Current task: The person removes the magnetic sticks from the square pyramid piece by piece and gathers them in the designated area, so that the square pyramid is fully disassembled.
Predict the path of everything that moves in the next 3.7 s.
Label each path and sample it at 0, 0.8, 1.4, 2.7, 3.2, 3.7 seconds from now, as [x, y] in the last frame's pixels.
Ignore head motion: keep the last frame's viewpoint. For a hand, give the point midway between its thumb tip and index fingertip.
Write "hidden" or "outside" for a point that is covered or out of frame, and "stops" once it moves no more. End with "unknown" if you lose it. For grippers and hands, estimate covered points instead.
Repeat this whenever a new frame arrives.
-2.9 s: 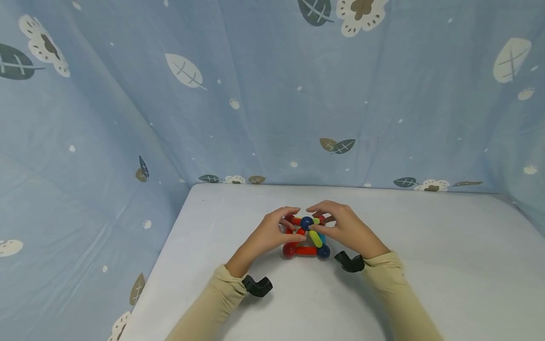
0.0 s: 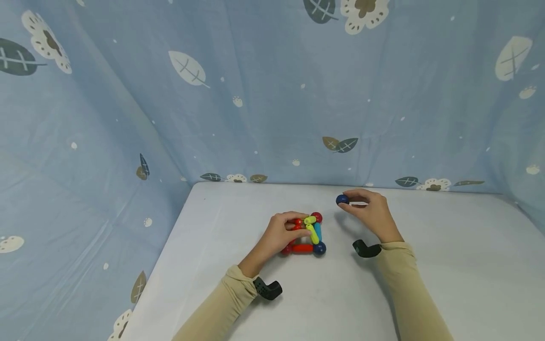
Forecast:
dark blue magnetic ball: [342, 200] [348, 211] [347, 211] hidden [352, 215] [352, 215]
left hand: [309, 227] [309, 227] [309, 226] [309, 226] [310, 227] [294, 233]
right hand: [341, 200] [348, 210] [347, 210] [333, 204] [311, 221] [311, 222]

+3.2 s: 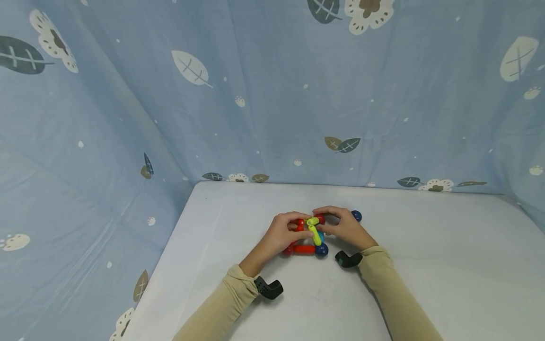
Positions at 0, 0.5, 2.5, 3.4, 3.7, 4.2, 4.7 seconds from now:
red magnetic stick: [300, 228] [297, 234] [297, 235] [264, 226] [257, 227] [251, 223] [250, 221]
square base of magnetic sticks and balls: [305, 235] [304, 235] hidden [307, 239] [311, 248] stops
left hand: [312, 227] [296, 234] [294, 240] [259, 231] [251, 229] [244, 225] [242, 221]

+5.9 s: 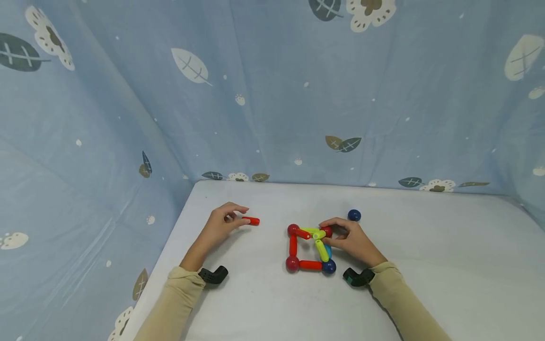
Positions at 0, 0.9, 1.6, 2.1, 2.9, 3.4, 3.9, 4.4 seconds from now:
red magnetic stick: [302, 234] [301, 232] [299, 230] [298, 231] [300, 231] [264, 226] [242, 226] [239, 227]
left hand: [248, 219] [301, 238] [300, 236] [299, 236] [297, 237] [263, 232] [238, 231] [236, 231]

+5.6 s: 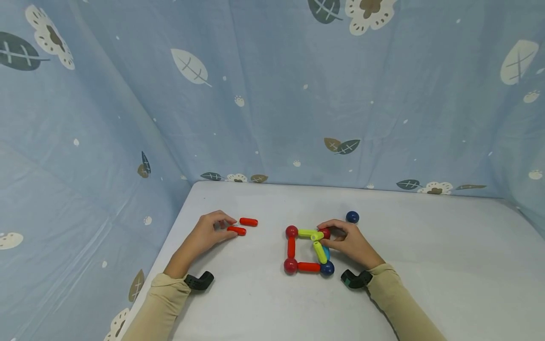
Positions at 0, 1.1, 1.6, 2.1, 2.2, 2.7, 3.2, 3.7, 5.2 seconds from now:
yellow-green magnetic stick: [318, 236] [318, 236] [318, 236] [313, 235] [313, 235] [312, 235] [311, 235] [297, 218] [249, 241]
left hand: [234, 231] [256, 230] [299, 233] [313, 238] [313, 239] [312, 240] [310, 239] [295, 221] [245, 244]

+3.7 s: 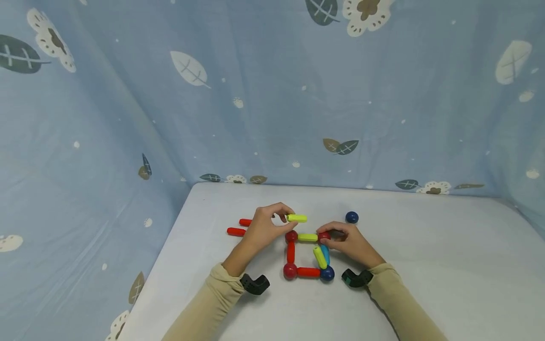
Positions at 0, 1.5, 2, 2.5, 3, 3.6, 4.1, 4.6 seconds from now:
yellow-green magnetic stick: [296, 218] [249, 241] [243, 245] stops
left hand: [294, 221] [245, 244] [239, 248] [239, 247] [239, 247] [239, 248] [245, 250] [258, 253]

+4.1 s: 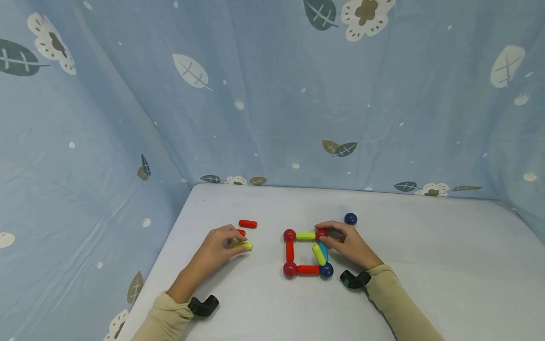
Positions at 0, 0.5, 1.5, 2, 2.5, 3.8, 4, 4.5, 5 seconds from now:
yellow-green magnetic stick: [319, 254] [319, 254] [313, 249] [314, 251] [314, 251] [284, 221] [272, 226] [262, 232] [260, 233]
left hand: [245, 250] [258, 252] [312, 251] [313, 253] [314, 254] [279, 226] [267, 231] [257, 235] [254, 236]
right hand: [317, 236] [319, 234] [313, 245] [308, 251] stops

